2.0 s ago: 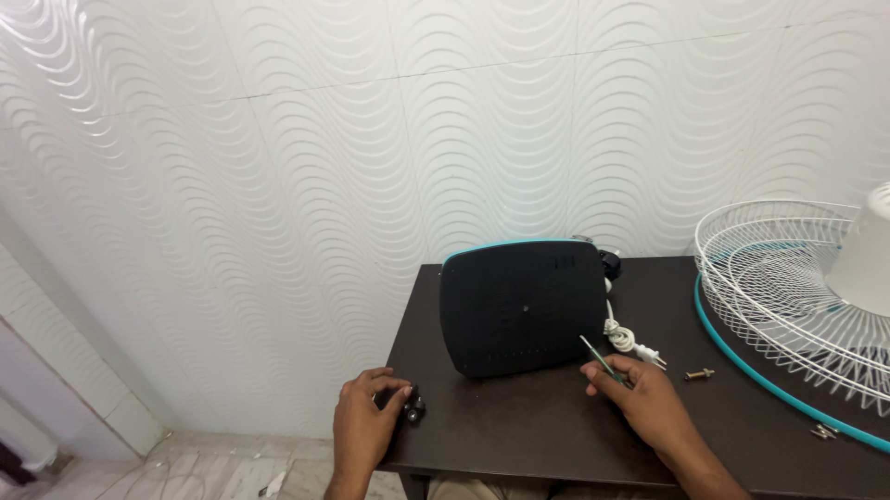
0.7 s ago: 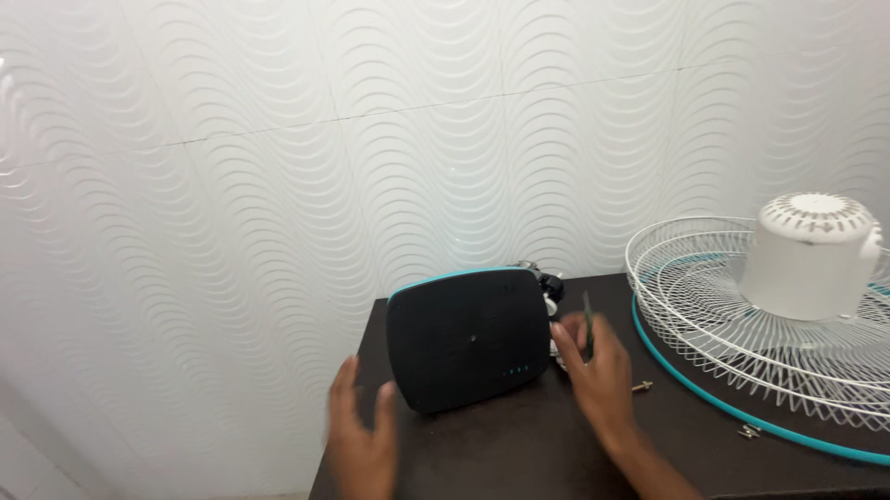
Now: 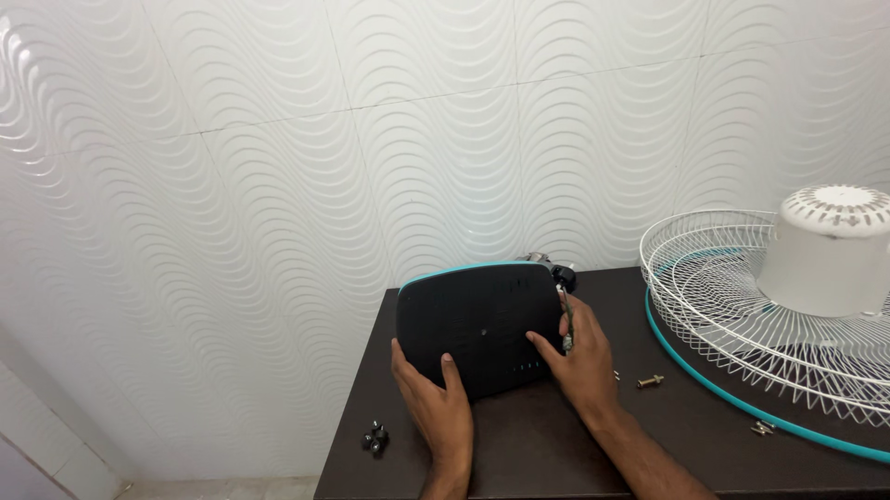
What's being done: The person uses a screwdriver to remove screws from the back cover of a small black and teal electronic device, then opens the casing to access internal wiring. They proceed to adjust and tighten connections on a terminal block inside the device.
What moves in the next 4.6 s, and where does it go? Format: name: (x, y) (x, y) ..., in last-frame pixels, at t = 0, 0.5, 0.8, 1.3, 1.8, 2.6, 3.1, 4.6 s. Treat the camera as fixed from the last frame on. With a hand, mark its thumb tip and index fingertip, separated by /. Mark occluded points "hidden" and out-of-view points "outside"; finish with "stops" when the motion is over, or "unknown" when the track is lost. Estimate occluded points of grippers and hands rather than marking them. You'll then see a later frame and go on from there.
green-handled screwdriver: (566, 319) (577, 256) (556, 245) (557, 254) (607, 300) (637, 419) (642, 425) (660, 389)
black vented base cover: (483, 332) (485, 336) (487, 339) (490, 339) (499, 369) (521, 446) (531, 451) (533, 440)
teal fan base housing: (470, 267) (471, 272) (474, 276) (473, 273) (483, 326) stops
left hand: (447, 356)/(391, 343) (466, 356)/(397, 347) (470, 358)/(399, 349) (476, 354)/(398, 343) (407, 368)/(398, 346) (429, 424)/(441, 429) (436, 477)/(424, 485) (462, 476)/(448, 447)
right hand: (532, 334)/(562, 288) (522, 291)/(566, 274) (522, 302)/(559, 271) (522, 309)/(558, 280) (564, 336)/(602, 326) (616, 462)/(652, 445) (623, 471)/(654, 452) (633, 425)/(647, 410)

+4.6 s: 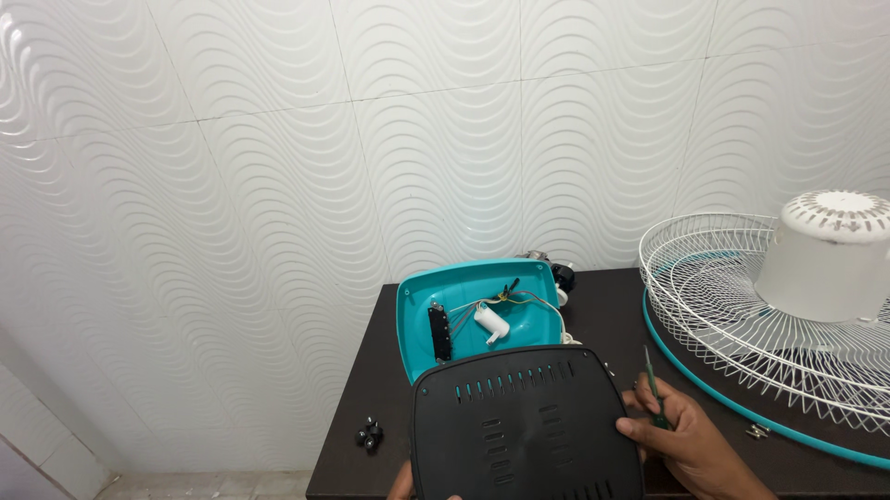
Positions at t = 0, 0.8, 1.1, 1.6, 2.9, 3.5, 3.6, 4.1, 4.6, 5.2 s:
green-handled screwdriver: (654, 387) (659, 400) (652, 387) (656, 389) (644, 385) (628, 395) (625, 394) (588, 384) (520, 333) (481, 314)
black vented base cover: (526, 435) (640, 273) (668, 262) (684, 286) stops
left hand: (454, 469)/(441, 441) (577, 286)/(556, 264) (635, 262)/(618, 250) (639, 276)/(635, 281) (440, 337)/(414, 323) (416, 333)/(389, 312) (420, 335)/(393, 312) (437, 337)/(421, 313) (458, 336)/(433, 302) (459, 338)/(434, 305)
right hand: (625, 422)/(640, 407) (645, 380)/(637, 404) (638, 381)/(635, 404) (638, 381)/(633, 403) (629, 378)/(624, 405) (634, 383)/(599, 376) (627, 381)/(593, 373) (595, 387)/(590, 389) (514, 340)/(504, 329) (485, 313)/(472, 309)

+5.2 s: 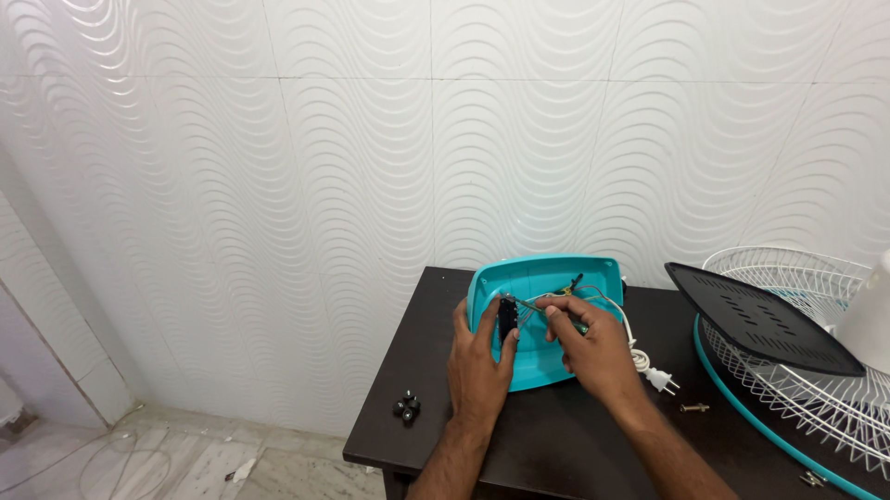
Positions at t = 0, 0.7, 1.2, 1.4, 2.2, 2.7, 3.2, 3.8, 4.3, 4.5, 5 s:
green-handled screwdriver: (545, 312) (543, 312) (538, 311) (539, 312) (540, 308) (540, 308) (528, 307) (536, 310) (527, 302) (529, 304) (543, 310)
right hand: (551, 311)/(536, 306) (542, 309)/(532, 315) (539, 320)/(530, 304) (539, 321)/(530, 304) (538, 307)/(537, 309) (532, 308)/(532, 306) (529, 316)/(535, 316) (533, 314)/(533, 302) (556, 328)/(530, 295) (558, 329)/(538, 296) (546, 300)/(551, 320)

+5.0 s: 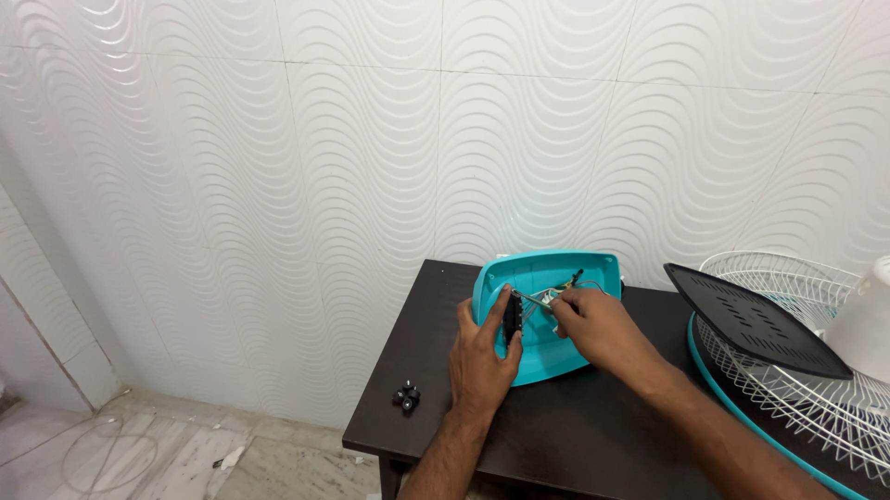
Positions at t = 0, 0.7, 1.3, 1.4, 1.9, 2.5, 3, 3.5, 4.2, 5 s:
right hand: (550, 297)/(554, 318) (561, 326)/(540, 298) (553, 316)/(552, 304) (552, 314)/(551, 299) (551, 300)/(554, 300) (550, 304)/(552, 307) (543, 308)/(545, 301) (548, 303)/(547, 300) (539, 305)/(539, 300) (556, 307)/(556, 299)

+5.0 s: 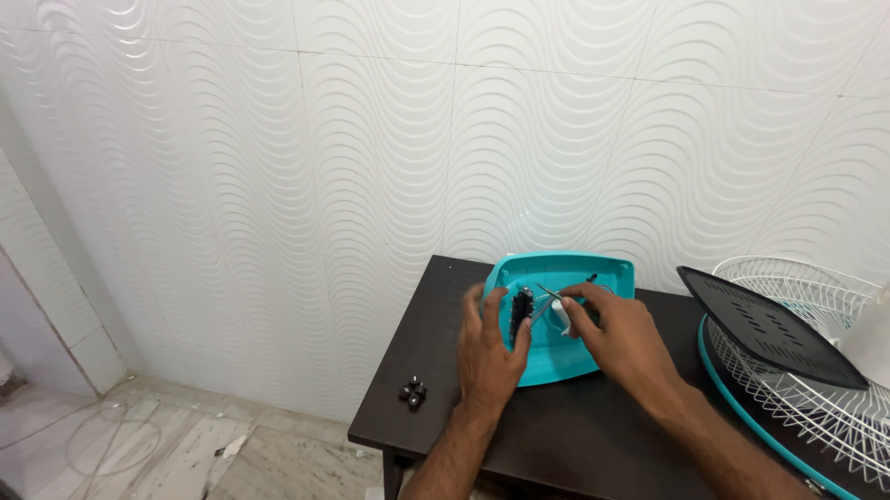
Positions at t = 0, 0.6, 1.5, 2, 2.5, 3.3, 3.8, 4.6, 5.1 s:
green-handled screwdriver: (569, 301) (573, 310) (566, 308) (549, 304) (558, 305) (545, 303) (555, 308) (548, 304) (557, 307)
left hand: (528, 323)/(502, 285) (518, 298)/(494, 277) stops
right hand: (565, 305)/(565, 297) (567, 321)/(566, 300) (556, 310)/(559, 296) (559, 323)/(546, 294) (559, 308)/(562, 301) (556, 329)/(550, 301) (553, 310)/(555, 311) (551, 328)/(554, 296) (556, 312)/(556, 309)

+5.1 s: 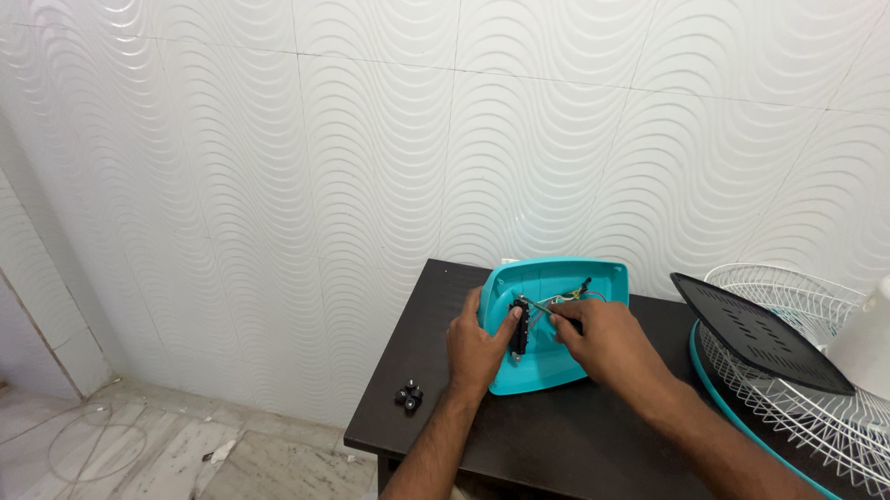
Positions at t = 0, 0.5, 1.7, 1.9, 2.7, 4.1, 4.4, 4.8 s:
green-handled screwdriver: (555, 315) (544, 312) (551, 315) (557, 320) (564, 306) (529, 303) (529, 307) (557, 323)
left hand: (520, 309)/(496, 289) (520, 309)/(496, 289) (521, 309)/(498, 290) (522, 311)/(498, 292) (523, 310)/(499, 290) (522, 310)/(499, 291) (520, 310)/(496, 290) (509, 311)/(477, 279)
right hand: (554, 320)/(554, 317) (562, 337)/(549, 295) (543, 316)/(554, 310) (547, 316)/(532, 335) (545, 313)/(558, 305) (527, 309)/(530, 298) (528, 311)/(526, 296) (540, 312)/(544, 308)

